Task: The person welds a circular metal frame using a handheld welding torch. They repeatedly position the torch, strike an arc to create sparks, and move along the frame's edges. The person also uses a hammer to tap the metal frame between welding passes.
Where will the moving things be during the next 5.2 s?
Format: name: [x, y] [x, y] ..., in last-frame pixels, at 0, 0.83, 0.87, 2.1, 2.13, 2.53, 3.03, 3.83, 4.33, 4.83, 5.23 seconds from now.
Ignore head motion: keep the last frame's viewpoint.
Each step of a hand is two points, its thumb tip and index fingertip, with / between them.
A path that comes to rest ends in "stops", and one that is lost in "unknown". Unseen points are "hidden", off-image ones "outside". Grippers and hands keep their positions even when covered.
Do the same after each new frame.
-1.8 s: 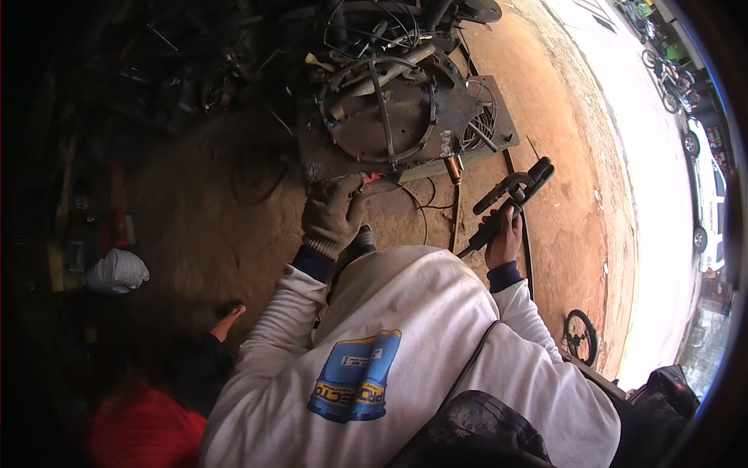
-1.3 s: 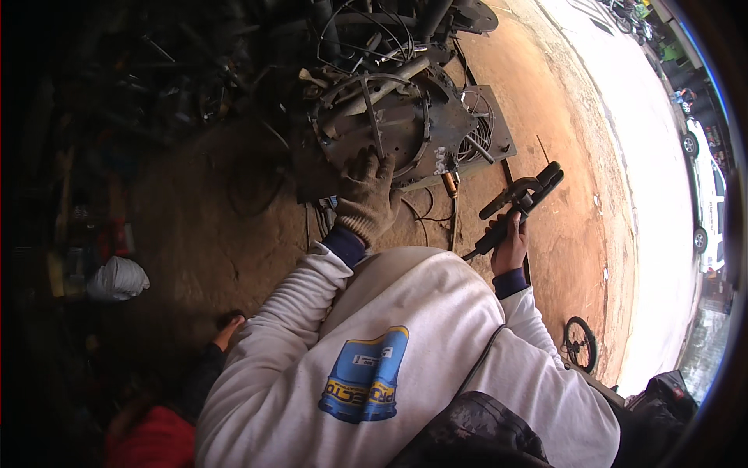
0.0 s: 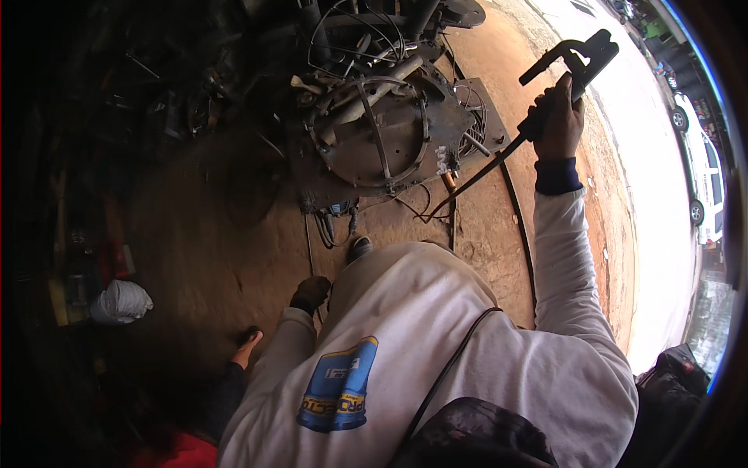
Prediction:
black welding electrode holder: [569, 81] outside outside hidden hidden hidden hidden hidden hidden hidden hidden
left hand: [327, 281]/[327, 284] [359, 306]/[361, 309] [362, 307]/[364, 310] [332, 293]/[329, 296] [332, 296]/[328, 296] [329, 279]/[332, 274] [318, 274]/[317, 281] [317, 274]/[310, 273] [317, 276]/[312, 277] [350, 275]/[347, 278] [345, 283]/[345, 289]
right hand: [567, 78]/[557, 90] outside outside [460, 267]/[464, 271] [460, 269]/[463, 273] [443, 254]/[448, 256] [441, 256]/[446, 259] [439, 254]/[444, 257] [442, 248]/[448, 250] [464, 246]/[467, 251] [466, 238]/[469, 241]

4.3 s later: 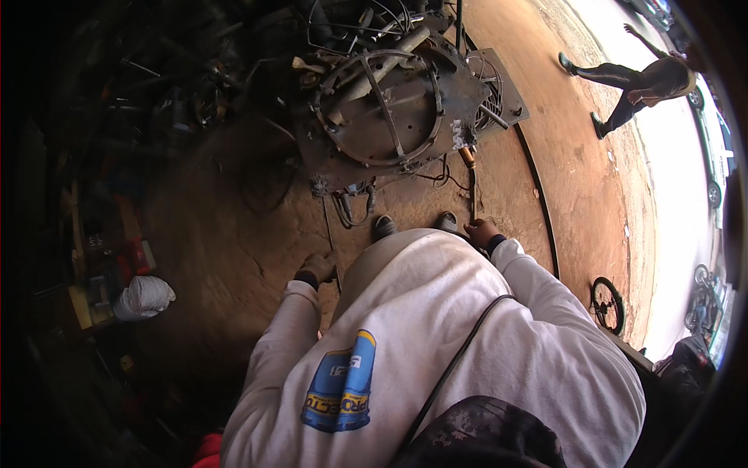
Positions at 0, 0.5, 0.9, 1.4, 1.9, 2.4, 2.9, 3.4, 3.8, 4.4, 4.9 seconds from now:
left hand: [336, 257]/[331, 259] [369, 256]/[367, 258] [364, 264]/[365, 270] [365, 259]/[363, 260] [363, 261]/[361, 264] [362, 258]/[360, 263] stops
right hand: [463, 225]/[469, 227] [485, 222]/[488, 227] [487, 215]/[490, 217] [486, 216]/[488, 220] stops

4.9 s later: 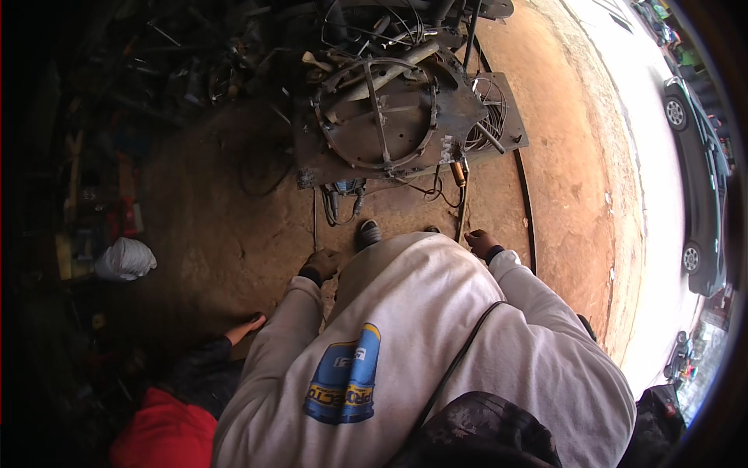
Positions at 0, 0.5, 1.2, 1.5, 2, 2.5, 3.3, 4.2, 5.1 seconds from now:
left hand: [342, 254]/[340, 257] [341, 254]/[339, 258] [388, 152]/[379, 122] [401, 168]/[387, 133] [404, 169]/[384, 136] [403, 170]/[383, 136] [367, 247]/[364, 242] [335, 266]/[332, 262] [343, 255]/[338, 246]

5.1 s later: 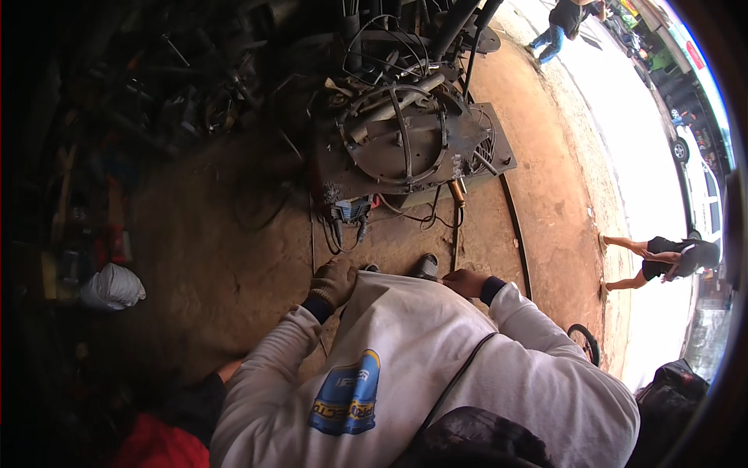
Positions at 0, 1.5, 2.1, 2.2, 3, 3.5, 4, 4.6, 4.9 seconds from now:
left hand: [358, 274]/[351, 267] [339, 290]/[333, 290] [334, 299]/[329, 298] [337, 297]/[330, 296] [333, 297]/[326, 298] stops
right hand: [438, 284]/[441, 287] [453, 281]/[457, 285] stops

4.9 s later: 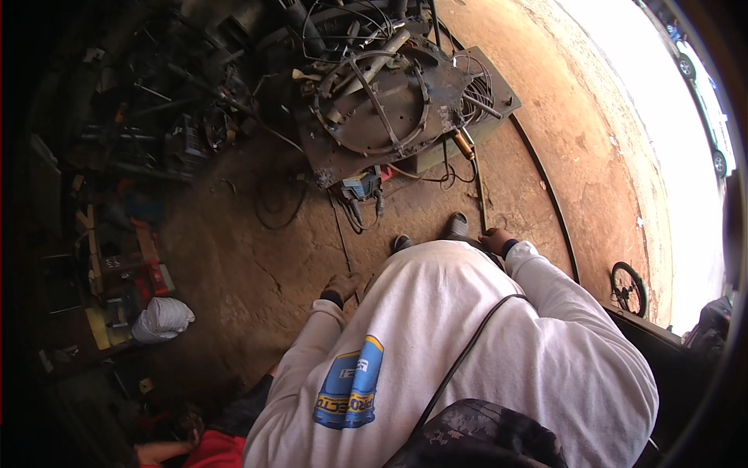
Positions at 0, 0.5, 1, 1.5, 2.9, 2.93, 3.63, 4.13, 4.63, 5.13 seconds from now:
black welding electrode holder: hidden hidden hidden hidden outside outside outside outside [514, 24] [430, 10]
left hand: [359, 275]/[354, 276] [362, 276]/[357, 277] [366, 274]/[360, 276] [366, 275]/[362, 277] [379, 249]/[375, 254] [381, 250]/[377, 255] [363, 281]/[355, 292] [375, 243]/[370, 245] [501, 96]/[503, 71] [473, 68]/[463, 53]
right hand: [478, 237]/[484, 238] [478, 237]/[484, 238] [480, 235]/[486, 238] [481, 237]/[486, 238] outside outside outside outside [508, 37]/[501, 38] [487, 115]/[493, 113]

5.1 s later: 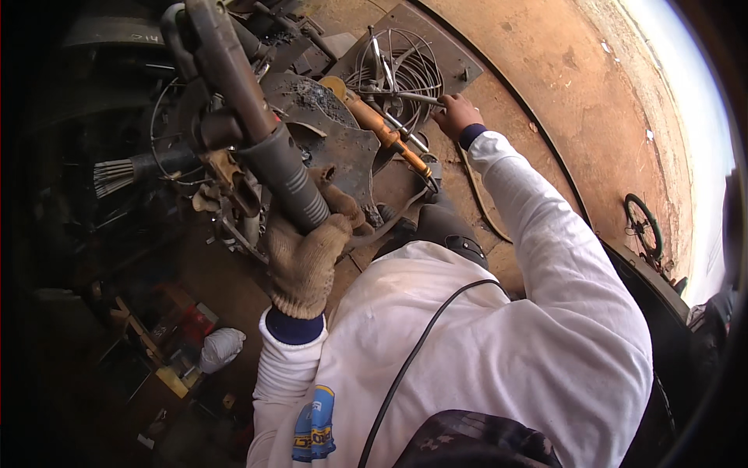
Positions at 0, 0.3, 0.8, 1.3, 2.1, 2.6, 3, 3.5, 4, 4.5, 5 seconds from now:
black welding electrode holder: [248, 117] [246, 126] [216, 198] [216, 231] [216, 242] [218, 235] [228, 233] [243, 221] [285, 181] [367, 134] [418, 179]
metal-handled hammer: [411, 97] [407, 97] [418, 120] [387, 137] [363, 154] [392, 145] [448, 146] [449, 115] [434, 95] [442, 101] [442, 101]
left hand: [347, 218]/[328, 180] [357, 226]/[330, 176] [346, 260]/[315, 223] [310, 286]/[300, 249] [312, 300]/[291, 262] [313, 297]/[291, 256] [324, 294]/[307, 254] [346, 280]/[326, 241] [372, 264]/[356, 220] [396, 236]/[390, 208] [378, 281]/[373, 259]
right hand: [434, 111]/[444, 101] [436, 109]/[438, 103] [439, 136]/[451, 141] [406, 193]/[404, 157] [376, 199]/[374, 167] [403, 190]/[401, 160] [457, 168]/[458, 159] [471, 129]/[465, 124] [453, 103]/[457, 97] [441, 118]/[438, 101] [428, 207]/[424, 180]

